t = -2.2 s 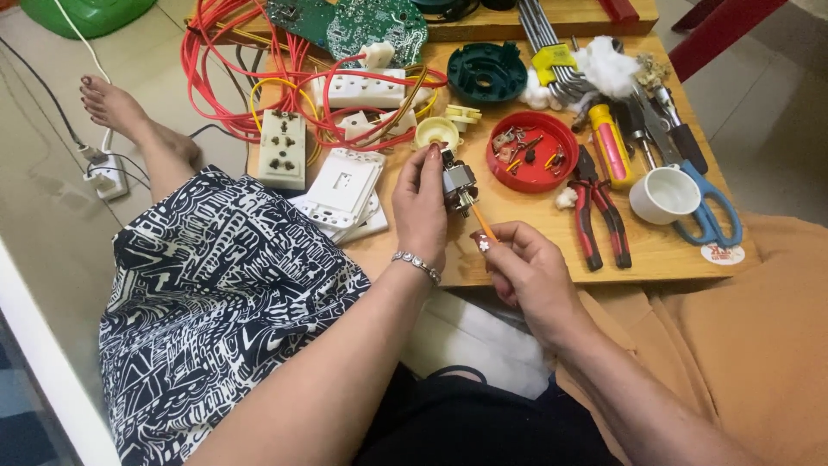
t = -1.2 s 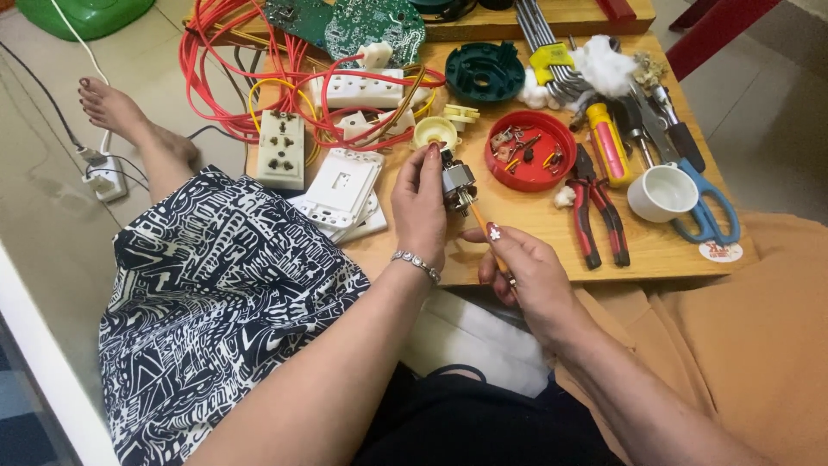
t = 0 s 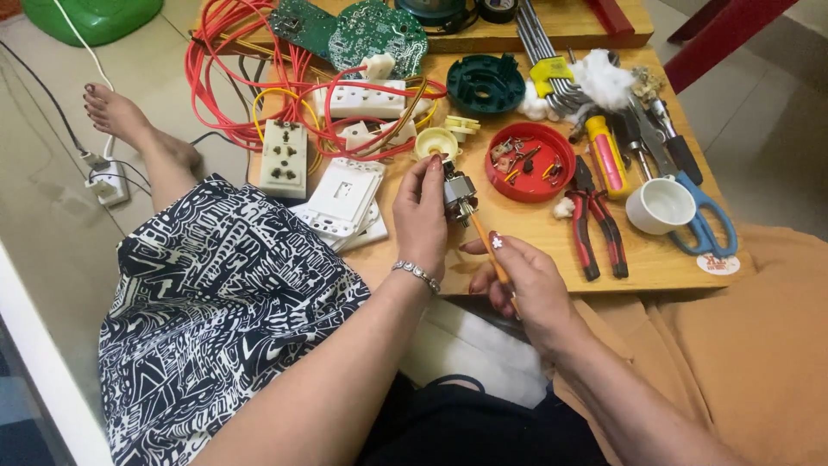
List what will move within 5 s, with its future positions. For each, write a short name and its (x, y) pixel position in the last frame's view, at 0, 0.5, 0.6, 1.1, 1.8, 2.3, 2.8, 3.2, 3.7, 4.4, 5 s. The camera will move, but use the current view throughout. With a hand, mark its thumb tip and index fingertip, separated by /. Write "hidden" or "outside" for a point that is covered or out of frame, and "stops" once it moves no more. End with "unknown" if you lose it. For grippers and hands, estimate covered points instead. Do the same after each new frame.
small metal electric motor: (458, 193) (458, 193) (457, 193) (458, 193) (460, 194) (460, 192) (454, 189) (451, 190) (476, 199) (499, 199) (459, 195)
thin orange screwdriver: (492, 256) (493, 258) (492, 259) (491, 258) (495, 262) (494, 261) (516, 224) (496, 208) hidden hidden (490, 230)
left hand: (439, 162)/(441, 159) (439, 162)/(441, 158) (439, 163)/(440, 158) (440, 162)/(440, 159) (442, 163)/(442, 158) (444, 162)/(444, 157) (441, 156)/(440, 154) (433, 147)/(430, 154) (454, 152)/(457, 155) (475, 175)/(488, 162) (437, 153)/(451, 167)
right hand: (495, 239)/(470, 246) (496, 239)/(470, 245) (498, 238)/(469, 245) (495, 240)/(472, 248) (492, 237)/(471, 245) (495, 237)/(471, 245) (508, 245)/(516, 201) (507, 221)/(493, 224) (509, 207)/(479, 236) (500, 234)/(517, 217) (488, 238)/(482, 210)

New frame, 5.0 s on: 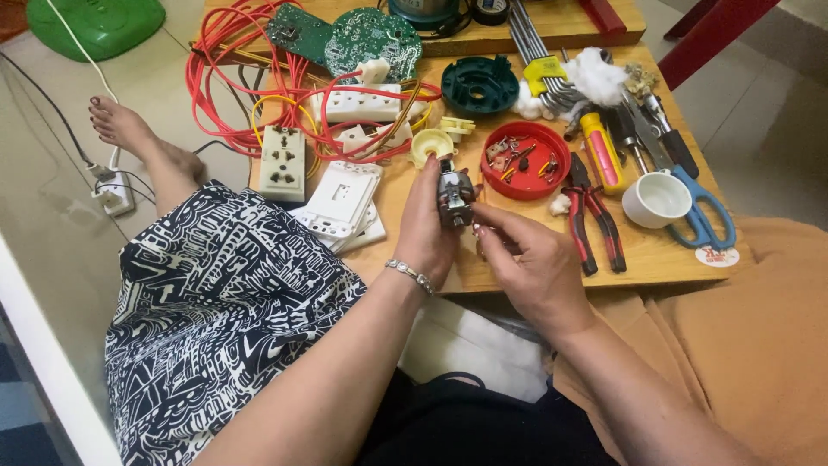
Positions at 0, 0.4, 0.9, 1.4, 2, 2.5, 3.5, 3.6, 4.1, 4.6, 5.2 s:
small metal electric motor: (454, 193) (427, 181) (431, 176) (427, 178) (430, 181) (430, 180) (433, 180) stops
left hand: (430, 152)/(446, 166) (396, 152)/(419, 155) (399, 144)/(417, 144) (400, 141)/(405, 143) (408, 151)/(410, 152) (401, 152)/(415, 145) (414, 158)/(409, 132) (414, 159)/(410, 133) (423, 160)/(420, 148) (428, 161)/(419, 147) (431, 162)/(421, 145)
right hand: (483, 235)/(476, 206) (492, 227)/(505, 207) (492, 241)/(494, 225) (479, 241)/(473, 239) (482, 245)/(470, 252) (486, 241)/(469, 254) (491, 238)/(474, 241) (474, 257)/(478, 235) (490, 245)/(483, 235) (497, 234)/(472, 242) (491, 238)/(469, 240)

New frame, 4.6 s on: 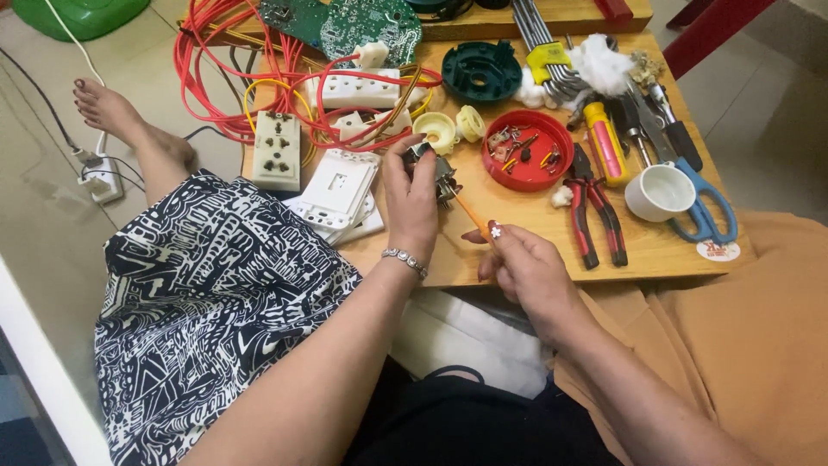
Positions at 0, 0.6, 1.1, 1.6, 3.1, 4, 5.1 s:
right hand: (499, 228)/(474, 236) (493, 232)/(470, 234) (487, 234)/(473, 237) (477, 243)/(474, 236) (488, 227)/(464, 236) (473, 239)/(473, 226) (468, 244)/(471, 225)

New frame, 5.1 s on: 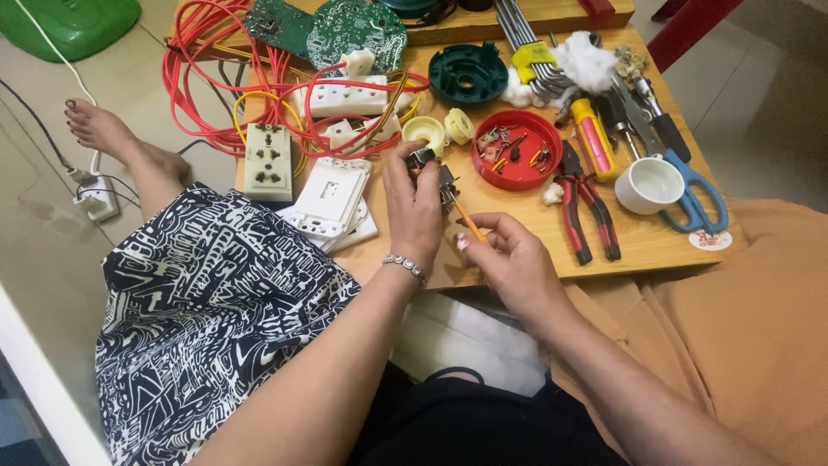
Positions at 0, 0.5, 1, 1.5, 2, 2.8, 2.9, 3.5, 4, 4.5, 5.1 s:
left hand: (432, 165)/(424, 144) (434, 169)/(426, 147) (431, 166)/(429, 148) (430, 161)/(428, 147) (427, 160)/(425, 144) (430, 160)/(426, 143) (429, 158)/(425, 143) (411, 155)/(420, 143) stops
right hand: (464, 245)/(467, 226) (479, 234)/(458, 232) (483, 231)/(457, 232) (482, 237)/(465, 235) (478, 240)/(469, 233) (474, 237)/(472, 229) (482, 230)/(468, 231) (474, 244)/(478, 228) (482, 238)/(470, 236) (473, 244)/(466, 238) (465, 254)/(469, 237)

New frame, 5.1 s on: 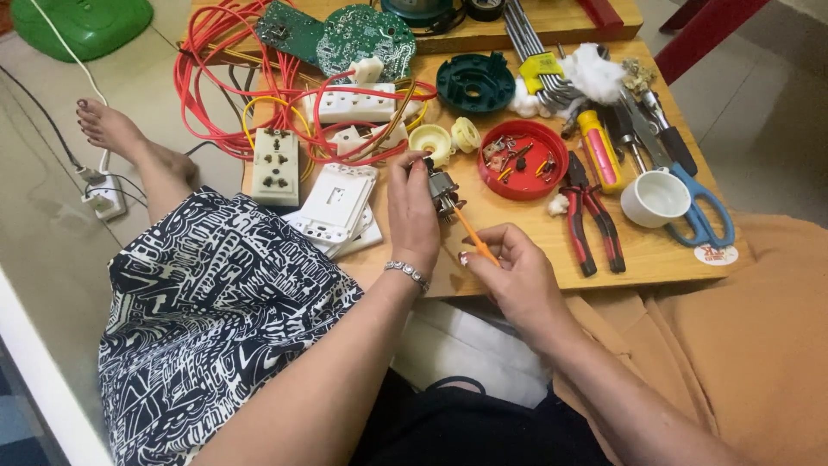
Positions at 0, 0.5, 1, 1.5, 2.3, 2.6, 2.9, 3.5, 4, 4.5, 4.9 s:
thin orange screwdriver: (480, 243) (486, 249) (482, 244) (475, 236) (479, 253) (473, 245) (481, 252) (476, 245) (483, 261) (490, 236) (493, 252)
left hand: (418, 165)/(428, 152) (421, 163)/(428, 151) (419, 162)/(425, 150) (420, 160)/(432, 149) (420, 169)/(433, 158) (424, 170)/(432, 157) (422, 171)/(430, 157) (418, 183)/(420, 168) (420, 178)/(422, 164) (439, 165)/(442, 153) (433, 168)/(435, 152)
right hand: (468, 260)/(472, 242) (485, 236)/(460, 236) (484, 230)/(462, 232) (479, 235)/(464, 235) (481, 232)/(457, 238) (474, 245)/(462, 243) (482, 230)/(458, 240) (471, 257)/(466, 245) (477, 238)/(458, 248) (493, 244)/(481, 234) (481, 240)/(475, 229)

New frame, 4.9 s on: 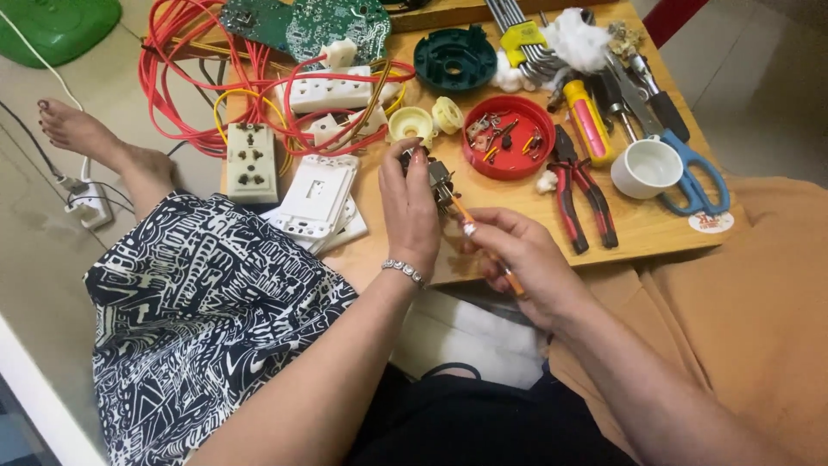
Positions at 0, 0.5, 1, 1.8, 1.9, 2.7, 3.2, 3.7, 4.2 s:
small metal electric motor: (436, 177) (438, 177) (441, 180) (431, 175) (423, 173) (466, 182) (444, 173) (413, 152) (417, 156)
thin orange screwdriver: (483, 238) (476, 232) (476, 227) (472, 227) (483, 219) (502, 220) (504, 219) (486, 209) (470, 201)
left hand: (416, 155)/(418, 138) (421, 156)/(421, 143) (428, 161)/(427, 145) (437, 152)/(422, 144) (425, 143)/(413, 139) (468, 157)/(457, 142) (468, 164)/(420, 125) (430, 133)/(392, 124) (424, 138)/(398, 134)
right hand: (469, 226)/(464, 216) (477, 219)/(458, 213) (473, 234)/(460, 232) (461, 233)/(467, 249) (469, 227)/(474, 239) (489, 202)/(487, 211) (486, 196)/(475, 198) (478, 214)/(467, 194) (479, 204)/(470, 200)

